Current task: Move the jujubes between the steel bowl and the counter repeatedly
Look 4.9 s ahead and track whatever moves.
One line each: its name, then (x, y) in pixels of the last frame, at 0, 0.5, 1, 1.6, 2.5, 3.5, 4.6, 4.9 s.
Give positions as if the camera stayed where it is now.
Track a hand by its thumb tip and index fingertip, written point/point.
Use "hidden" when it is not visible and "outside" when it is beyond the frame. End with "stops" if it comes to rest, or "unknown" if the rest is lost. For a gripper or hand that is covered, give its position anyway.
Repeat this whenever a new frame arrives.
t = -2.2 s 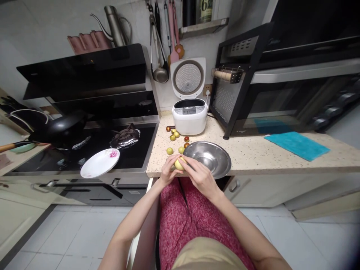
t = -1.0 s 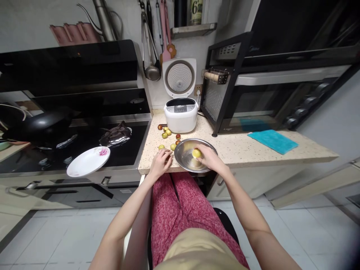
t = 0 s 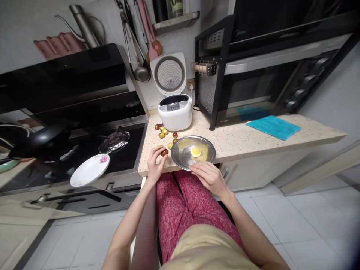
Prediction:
steel bowl: (193, 152) (193, 152) (193, 152) (184, 158) stops
mottled brown jujube: (164, 152) (183, 162) (186, 157) (180, 144) (183, 150) stops
red-brown jujube: (175, 140) (175, 140) (175, 140) (175, 140) (175, 133) (176, 136) (178, 149) (176, 150)
left hand: (167, 155)/(167, 149) (186, 168)/(184, 158) (185, 173)/(184, 157) (170, 175)/(171, 161) stops
right hand: (195, 172)/(187, 169) (191, 170)/(182, 162) (193, 163)/(186, 153) (184, 148)/(180, 142) (176, 137)/(174, 138) (177, 138)/(172, 137) (181, 153)/(174, 156) (179, 148)/(174, 149)

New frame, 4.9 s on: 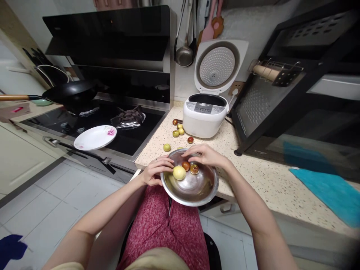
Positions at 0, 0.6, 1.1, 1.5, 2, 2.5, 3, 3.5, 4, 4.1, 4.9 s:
steel bowl: (189, 177) (189, 179) (186, 180) (186, 180) (187, 180) (187, 180) (188, 182) (189, 187) (188, 187) (189, 187) (189, 169)
green jujube: hidden hidden hidden (190, 146) (181, 161) (176, 168) (175, 163) stops
yellow-green jujube: (180, 149) (180, 149) (180, 149) (180, 149) (180, 149) (180, 149) (180, 149) (179, 151) (183, 146) (185, 142) (185, 147)
left hand: (163, 188)/(174, 171) (162, 188)/(169, 175) (157, 189)/(166, 176) (158, 190)/(167, 176) (159, 190)/(168, 176) (160, 191)/(169, 177) (163, 195)/(169, 183) (165, 202)/(168, 187) (162, 204)/(170, 185) (162, 205)/(170, 184) (172, 188)/(172, 173)
right hand: (188, 159)/(182, 158) (190, 153)/(184, 150) (191, 156)/(186, 154) (193, 150)/(188, 143) (184, 166)/(180, 162) (181, 169)/(182, 173) (190, 146)/(186, 146) (181, 154)/(176, 148) (185, 150)/(179, 144) (188, 147)/(181, 141) (188, 151)/(183, 146)

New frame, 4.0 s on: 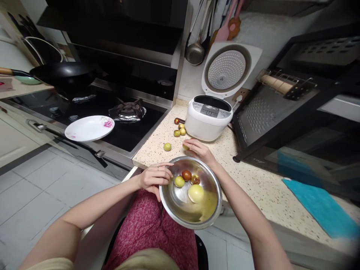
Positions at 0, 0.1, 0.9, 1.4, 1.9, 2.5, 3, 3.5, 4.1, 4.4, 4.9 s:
steel bowl: (191, 192) (191, 192) (191, 173) (187, 163) (187, 163) (187, 166) stops
yellow-green jujube: (186, 147) (188, 144) (189, 149) (186, 164) (185, 169) (183, 175) stops
small red and yellow jujube: (193, 141) (193, 141) (193, 141) (193, 141) (193, 141) (193, 141) (194, 139) (196, 138) (186, 159) (183, 165) (183, 168)
left hand: (161, 208)/(169, 187) (161, 208)/(169, 186) (171, 190)/(172, 175) (173, 182)/(172, 169) (172, 181)/(173, 170) (169, 184)/(170, 173) stops
right hand: (187, 152)/(181, 145) (190, 149)/(184, 142) (192, 154)/(187, 148) (185, 168)/(182, 163) (184, 178)/(181, 168) (201, 140)/(195, 137) (194, 145)/(187, 139) (196, 141)/(192, 136) (187, 163)/(182, 157) (186, 168)/(179, 164) (185, 171)/(180, 166)

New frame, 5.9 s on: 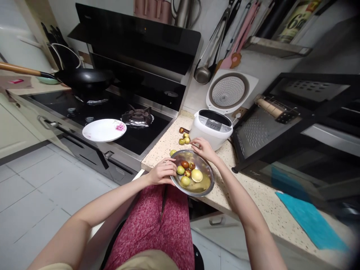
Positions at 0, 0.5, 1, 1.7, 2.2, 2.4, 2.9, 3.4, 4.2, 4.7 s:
green jujube with brown spots: (182, 141) (180, 141) (191, 160) (178, 175) stops
round green jujube: (173, 153) (173, 153) (173, 153) (173, 153) (173, 153) (173, 153) (172, 151) (175, 151) (195, 182) (195, 184)
right hand: (192, 146)/(188, 145) (181, 144)/(177, 142) (188, 165)/(186, 156) (176, 179)/(176, 173) (180, 158)/(179, 157) (175, 151)/(176, 149) (165, 146)/(166, 142) (176, 155)/(170, 150) (198, 185)/(189, 181) (196, 185)/(189, 181)

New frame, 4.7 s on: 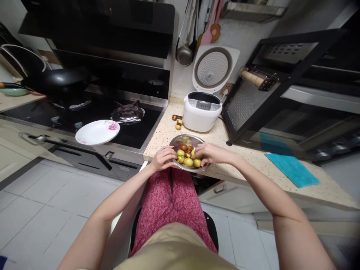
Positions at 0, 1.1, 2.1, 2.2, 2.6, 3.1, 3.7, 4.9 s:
half yellow, half dark red jujube: (178, 127) (178, 127) (180, 125) (181, 123) (187, 137) (182, 142) (180, 145) (180, 145)
left hand: (177, 166)/(178, 159) (177, 130)/(179, 127) (181, 127)/(183, 126) (182, 125)/(184, 122) (186, 139)/(190, 135) (181, 146)/(186, 142) (182, 128)/(184, 124) (188, 126)/(189, 122)
right hand: (198, 164)/(191, 161) (192, 137)/(189, 139) (192, 141)/(189, 141) (193, 142)/(189, 142) (195, 141)/(191, 141) (196, 143)/(191, 143) stops

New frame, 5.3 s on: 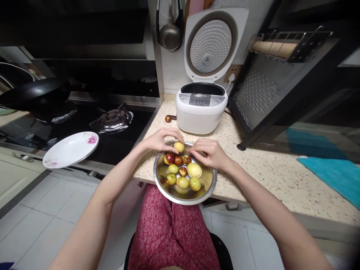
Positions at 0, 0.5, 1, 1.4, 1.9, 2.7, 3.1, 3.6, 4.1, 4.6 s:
dark red jujube: (168, 119) (168, 119) (168, 118) (166, 119) (182, 124) (190, 146) (186, 161) stops
left hand: (179, 155)/(185, 145) (181, 142)/(182, 139) (170, 122)/(169, 115) (170, 123)/(169, 119) (184, 130)/(182, 120) (190, 155)/(197, 143) (182, 145)/(191, 141) (180, 142)/(190, 141) (165, 139)/(174, 142) (160, 159)/(170, 157)
right hand: (191, 152)/(188, 157) (191, 152)/(190, 158) (190, 152)/(191, 158) (190, 152)/(192, 158) (197, 140)/(191, 139) (190, 152)/(190, 142) (188, 167)/(183, 158) (190, 154)/(187, 153) (193, 145)/(191, 147) (200, 160)/(195, 161)

